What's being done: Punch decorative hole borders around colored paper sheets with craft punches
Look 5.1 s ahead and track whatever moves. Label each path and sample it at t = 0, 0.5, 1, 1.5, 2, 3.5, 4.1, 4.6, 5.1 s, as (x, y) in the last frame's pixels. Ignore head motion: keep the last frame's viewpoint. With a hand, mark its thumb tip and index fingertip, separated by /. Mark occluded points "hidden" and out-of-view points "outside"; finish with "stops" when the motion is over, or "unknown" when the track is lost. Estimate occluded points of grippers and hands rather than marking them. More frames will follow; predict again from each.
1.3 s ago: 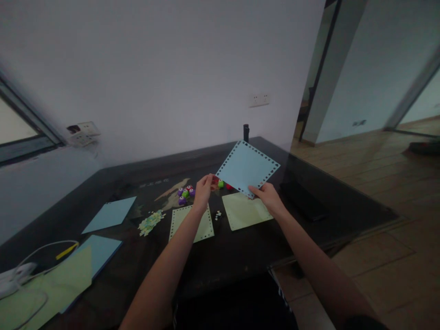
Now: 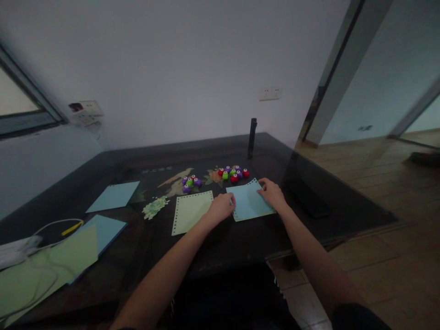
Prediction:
green paper sheet with punched border: (192, 212) (192, 212) (192, 212) (192, 212) (194, 212) (187, 192) (187, 184) (178, 176) (153, 172)
left hand: (233, 206)/(235, 205) (235, 203)/(235, 204) (189, 190)/(190, 191) (191, 209)/(188, 195) (191, 209)/(188, 196) (178, 187)/(179, 184) (188, 196)/(190, 190) (182, 192)/(182, 186) (168, 184)/(167, 180)
right hand: (259, 191)/(258, 183) (259, 191)/(260, 182) (245, 183)/(243, 182) (206, 204)/(206, 191) (206, 205)/(206, 192) (205, 192)/(205, 191) (205, 186)/(205, 185) (206, 181)/(206, 186) (196, 188)/(196, 189)

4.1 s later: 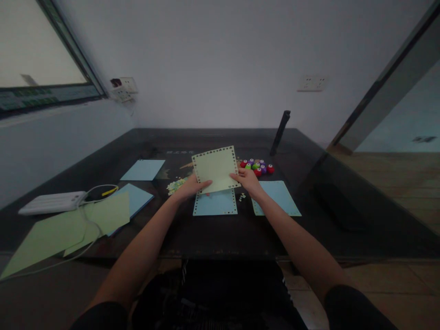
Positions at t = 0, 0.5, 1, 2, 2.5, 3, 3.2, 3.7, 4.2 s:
green paper sheet with punched border: (216, 170) (207, 160) (184, 152) (206, 159) (231, 162) (227, 164) (229, 164) stops
purple craft punch: (208, 175) (208, 175) (208, 175) (234, 180) (245, 189) (248, 186) stops
left hand: (211, 182)/(212, 176) (205, 176)/(205, 171) (193, 167)/(192, 163) (211, 175)/(212, 172) (232, 182)/(230, 186) (230, 185)/(228, 190) stops
right hand: (229, 175)/(228, 174) (231, 170)/(229, 175) (218, 176)/(217, 177) (228, 185)/(231, 178) (245, 187)/(242, 182) (247, 188)/(247, 181) stops

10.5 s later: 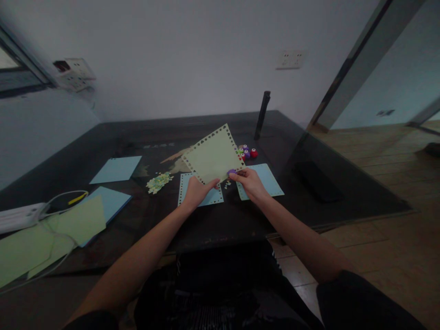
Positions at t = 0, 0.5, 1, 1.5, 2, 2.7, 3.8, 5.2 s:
green paper sheet with punched border: (214, 156) (215, 154) (209, 153) (207, 153) (207, 153) (208, 153) (215, 157) (230, 165)
purple craft punch: (232, 172) (232, 172) (230, 175) (231, 175) (231, 179) (235, 172) (264, 148) (261, 152)
left hand: (218, 180)/(217, 185) (216, 178)/(218, 182) (213, 176)/(214, 180) (212, 175)/(213, 181) (212, 175)/(214, 180) (211, 174)/(213, 183) (208, 171)/(209, 175) (212, 175)/(209, 175)
right hand: (229, 175)/(230, 173) (229, 174)/(230, 173) (227, 175)/(227, 172) (234, 167)/(228, 177) (229, 174)/(229, 180) (232, 172)/(233, 172) (263, 146)/(263, 148) (245, 166)/(248, 166)

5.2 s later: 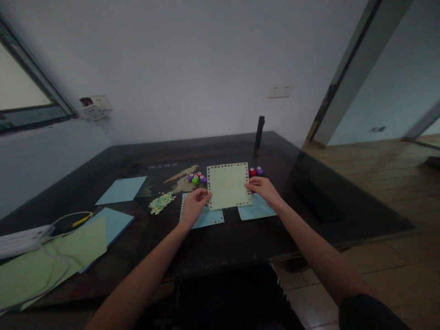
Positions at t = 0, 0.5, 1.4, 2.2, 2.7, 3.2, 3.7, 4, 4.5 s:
green paper sheet with punched border: (229, 186) (246, 178) (259, 199) (258, 201) (258, 201) (254, 202) stops
blue paper sheet with punched border: (206, 214) (206, 214) (206, 214) (206, 214) (206, 214) (206, 214) (206, 214) (194, 210) (193, 205)
left hand: (213, 195)/(210, 195) (228, 184)/(226, 182) (240, 205)/(243, 205) (239, 207)/(242, 204) (241, 203)/(242, 200) (194, 194)/(196, 190) (196, 202)/(195, 191) (196, 203)/(194, 193) (193, 198)/(192, 190)
right hand: (244, 185)/(247, 186) (262, 179)/(264, 177) (271, 197)/(274, 195) (271, 197)/(273, 194) (272, 194)/(273, 191) (245, 189)/(245, 189) (212, 198)/(210, 189) (213, 197)/(211, 190) (213, 196)/(212, 193)

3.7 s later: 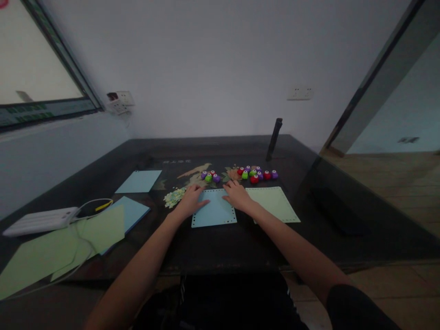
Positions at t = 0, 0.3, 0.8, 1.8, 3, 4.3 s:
blue paper sheet with punched border: (214, 207) (215, 208) (216, 203) (220, 185) (268, 168) (263, 169)
purple craft punch: (217, 178) (217, 178) (217, 178) hidden (218, 179) (234, 195)
left hand: (208, 200)/(207, 189) (208, 201)/(206, 191) (205, 195)/(205, 188) (207, 188)/(207, 188) (220, 180)/(216, 175) (234, 192)/(235, 189)
right hand: (223, 197)/(222, 188) (225, 197)/(223, 189) (225, 196)/(224, 193) (228, 189)/(228, 190) (259, 181)/(257, 181) (250, 189)/(250, 185)

